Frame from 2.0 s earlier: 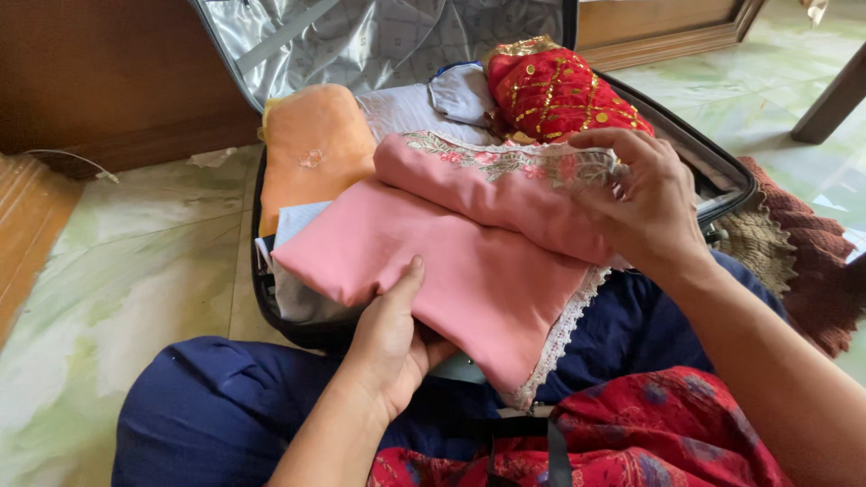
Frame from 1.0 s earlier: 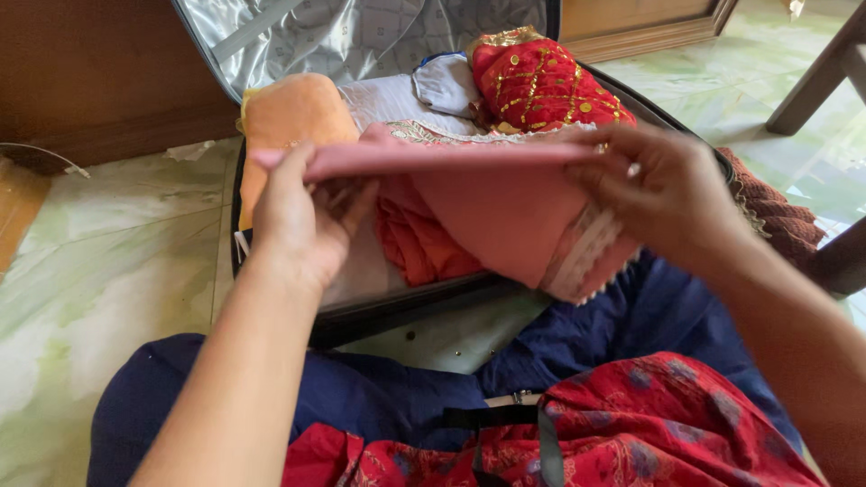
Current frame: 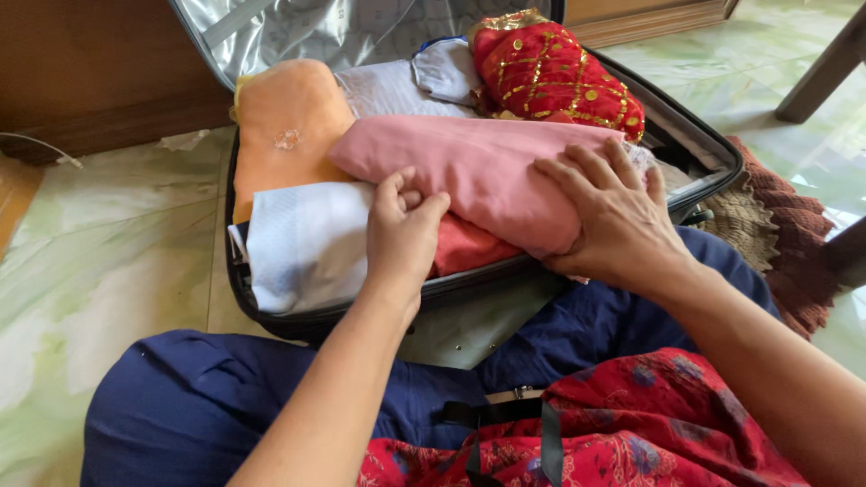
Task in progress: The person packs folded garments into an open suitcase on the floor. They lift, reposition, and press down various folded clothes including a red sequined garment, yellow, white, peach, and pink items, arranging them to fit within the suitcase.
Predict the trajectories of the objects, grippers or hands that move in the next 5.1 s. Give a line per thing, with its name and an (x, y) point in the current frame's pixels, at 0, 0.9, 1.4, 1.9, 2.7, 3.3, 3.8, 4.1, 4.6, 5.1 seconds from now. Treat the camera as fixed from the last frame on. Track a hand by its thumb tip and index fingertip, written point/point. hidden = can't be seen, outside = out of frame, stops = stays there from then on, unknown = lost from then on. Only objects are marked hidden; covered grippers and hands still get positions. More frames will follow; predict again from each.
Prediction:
pink lace-trimmed garment: (490, 176) (480, 193) (496, 207) (490, 208) (484, 231) (481, 241) (484, 238) (485, 238) (464, 190) (466, 185)
left hand: (440, 196)/(415, 173) (532, 212)/(552, 236) (506, 242)/(527, 255) (527, 242)/(548, 252) (484, 268)/(510, 273) (438, 280)/(481, 277) (456, 335)/(401, 243) (474, 311)/(440, 236) (444, 223)/(417, 221) (467, 244)/(404, 183)
right hand: (543, 260)/(537, 165) (539, 296)/(540, 239) (634, 195)/(614, 182) (587, 212)/(569, 231) (545, 283)/(556, 173) (545, 309)/(522, 219) (549, 290)/(529, 222) (549, 286)/(530, 226) (504, 214)/(494, 168) (504, 217)/(491, 180)

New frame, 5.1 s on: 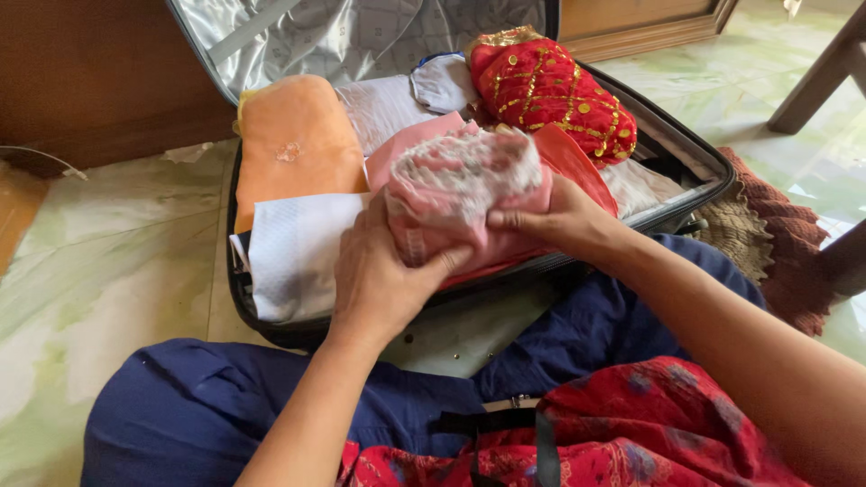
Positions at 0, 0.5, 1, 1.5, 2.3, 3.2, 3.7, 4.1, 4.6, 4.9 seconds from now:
pink lace-trimmed garment: (463, 192) (482, 227) (470, 182) (512, 252) (466, 214) (467, 208) (470, 208) (474, 206) (485, 195) (496, 190)
left hand: (463, 248)/(403, 190) (486, 308)/(480, 233) (479, 265)/(418, 150) (482, 349)/(466, 261) (443, 212)/(399, 216) (452, 212)/(436, 206) (482, 254)/(436, 219) (468, 236)/(409, 201) (474, 219)/(429, 192) (497, 208)/(489, 197)
right hand: (500, 223)/(488, 187) (526, 288)/(506, 183) (513, 218)/(507, 109) (549, 261)/(532, 199) (472, 166)/(474, 165) (486, 164)/(500, 161) (495, 171)/(504, 173) (502, 169)/(507, 171) (531, 159)/(528, 167) (545, 161)/(534, 167)

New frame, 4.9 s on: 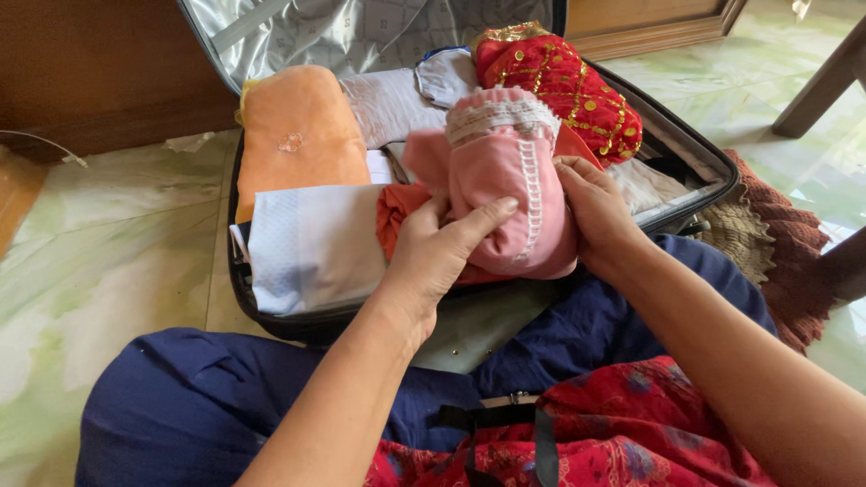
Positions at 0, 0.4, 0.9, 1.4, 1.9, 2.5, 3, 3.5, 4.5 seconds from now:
pink lace-trimmed garment: (503, 187) (536, 162) (505, 197) (506, 199) (520, 205) (573, 159) (649, 138) (636, 137) (619, 134)
left hand: (506, 204)/(496, 193) (587, 205)/(536, 175) (480, 205)/(464, 170) (483, 153)/(456, 126) (518, 152)/(490, 108) (569, 151)/(516, 76) (656, 145)/(608, 79) (626, 144)/(595, 90) (593, 179)/(623, 116)
right hand: (553, 158)/(541, 164) (544, 149)/(507, 152) (536, 165)/(492, 185) (543, 156)/(498, 177) (562, 150)/(533, 174) (631, 161)/(604, 166) (680, 127)/(663, 130) (671, 121)/(702, 87) (603, 206)/(649, 95)

